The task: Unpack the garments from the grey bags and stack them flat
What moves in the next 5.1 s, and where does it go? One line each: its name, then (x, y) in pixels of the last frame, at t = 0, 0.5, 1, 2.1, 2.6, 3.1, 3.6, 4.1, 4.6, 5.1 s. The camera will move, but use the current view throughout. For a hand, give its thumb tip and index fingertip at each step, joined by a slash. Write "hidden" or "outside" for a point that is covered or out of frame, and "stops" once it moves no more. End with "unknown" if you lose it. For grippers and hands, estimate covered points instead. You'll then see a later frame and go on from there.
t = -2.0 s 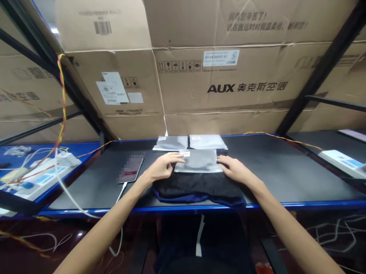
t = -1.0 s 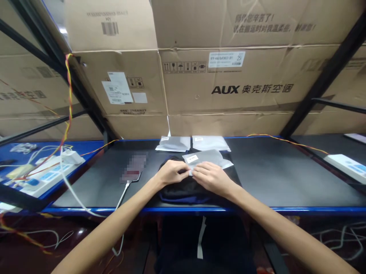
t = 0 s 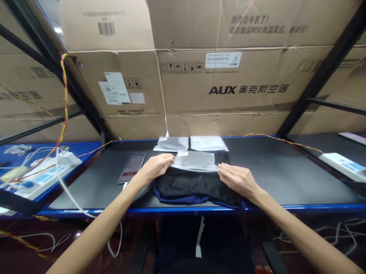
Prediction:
grey translucent bag: (195, 161) (195, 162) (197, 161) (202, 147) (205, 143) stops
black garment: hidden (197, 170) (200, 175) (204, 178) (205, 177) (205, 163) (209, 172) (211, 170) (218, 169) (217, 173)
left hand: (170, 162)/(175, 163) (192, 174)/(199, 163) (190, 173)/(200, 170) (189, 184)/(194, 186) (189, 182)/(195, 184) (195, 161)/(199, 155) (193, 182)/(211, 169) (199, 175)/(204, 171) (220, 175)/(219, 167) (216, 172)/(213, 172)
right hand: (222, 173)/(217, 173) (217, 177)/(212, 178) (220, 175)/(217, 178) (221, 153)/(212, 150) (222, 148)/(215, 145) (221, 169)/(216, 164) (228, 173)/(222, 167) (229, 175)/(222, 167) (234, 167)/(226, 161) (228, 173)/(223, 165)

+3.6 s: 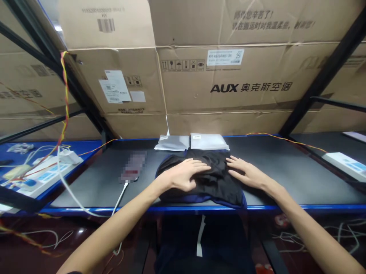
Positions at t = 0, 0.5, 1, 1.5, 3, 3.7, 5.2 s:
black garment: (210, 171) (211, 169) (219, 168) (217, 173) (209, 172) (197, 171) (200, 178)
left hand: (194, 181)/(212, 168) (199, 174)/(205, 170) (221, 174)/(220, 166) (217, 171)/(213, 171) (199, 166)/(195, 170) (162, 164)/(161, 159) (180, 171)/(181, 174)
right hand: (229, 172)/(223, 166) (230, 174)/(223, 166) (235, 166)/(227, 160) (229, 172)/(224, 164) (231, 174)/(224, 166) (232, 174)/(224, 166) (238, 177)/(233, 176)

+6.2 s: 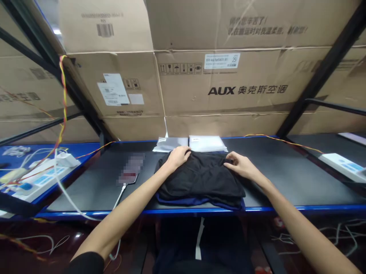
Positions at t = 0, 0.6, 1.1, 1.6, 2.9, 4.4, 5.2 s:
grey translucent bag: (172, 143) (172, 143) (172, 143) (172, 143) (198, 161) (197, 165) (200, 165)
left hand: (190, 152)/(191, 151) (193, 180)/(197, 164) (194, 183)/(197, 166) (192, 177)/(195, 162) (196, 170)/(206, 160) (176, 172)/(179, 172) (177, 172)/(180, 173)
right hand: (225, 163)/(227, 161) (209, 180)/(203, 164) (207, 185)/(201, 167) (207, 184)/(202, 167) (217, 169)/(211, 162) (215, 170)/(210, 168) (187, 176)/(186, 177)

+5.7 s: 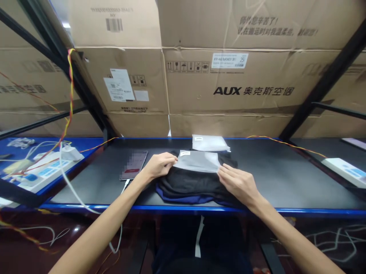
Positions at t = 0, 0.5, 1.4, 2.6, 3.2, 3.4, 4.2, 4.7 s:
grey translucent bag: (197, 161) (198, 160) (203, 158) (207, 140) (210, 142) stops
black garment: hidden (197, 170) (203, 175) (207, 174) (210, 173) (210, 173) (215, 163) (220, 170)
left hand: (172, 162)/(176, 166) (183, 174)/(193, 173) (189, 174)/(206, 169) (183, 187)/(204, 176) (192, 175)/(207, 161) (190, 176)/(208, 163) (207, 166)/(206, 159) (220, 173)/(215, 167)
right hand: (221, 174)/(217, 173) (220, 174)/(216, 175) (225, 171)/(222, 173) (224, 147)/(218, 145) (222, 168)/(216, 163) (224, 170)/(218, 163) (231, 170)/(224, 163) (232, 168)/(226, 161)

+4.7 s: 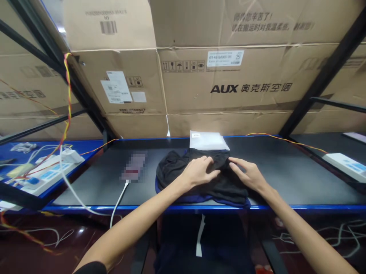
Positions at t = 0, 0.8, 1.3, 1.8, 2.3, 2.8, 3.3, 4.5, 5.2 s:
black garment: (218, 169) (206, 168) (208, 170) (200, 167) (198, 166) (200, 168) (202, 173) (203, 168) (200, 170)
left hand: (218, 172)/(213, 166) (186, 165)/(188, 159) (199, 168)/(195, 165) (171, 158)/(169, 158) (163, 163)/(163, 161) (172, 162)/(174, 161) (164, 186)/(171, 189) (189, 147)/(192, 145) (191, 177)/(192, 157)
right hand: (231, 166)/(225, 160) (228, 172)/(220, 165) (228, 169)/(220, 164) (225, 173)/(220, 164) (226, 174)/(221, 165) (234, 169)/(229, 165) (241, 189)/(235, 189) (228, 152)/(229, 152) (209, 179)/(205, 161)

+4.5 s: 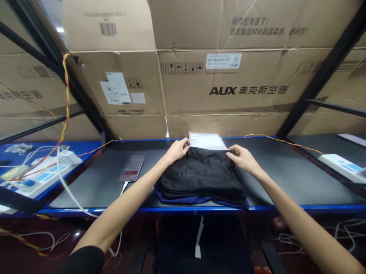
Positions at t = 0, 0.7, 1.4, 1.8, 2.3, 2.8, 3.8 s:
left hand: (188, 148)/(191, 146) (191, 178)/(191, 158) unknown
right hand: (226, 153)/(228, 153) (208, 180)/(204, 162) (208, 183)/(204, 165) unknown

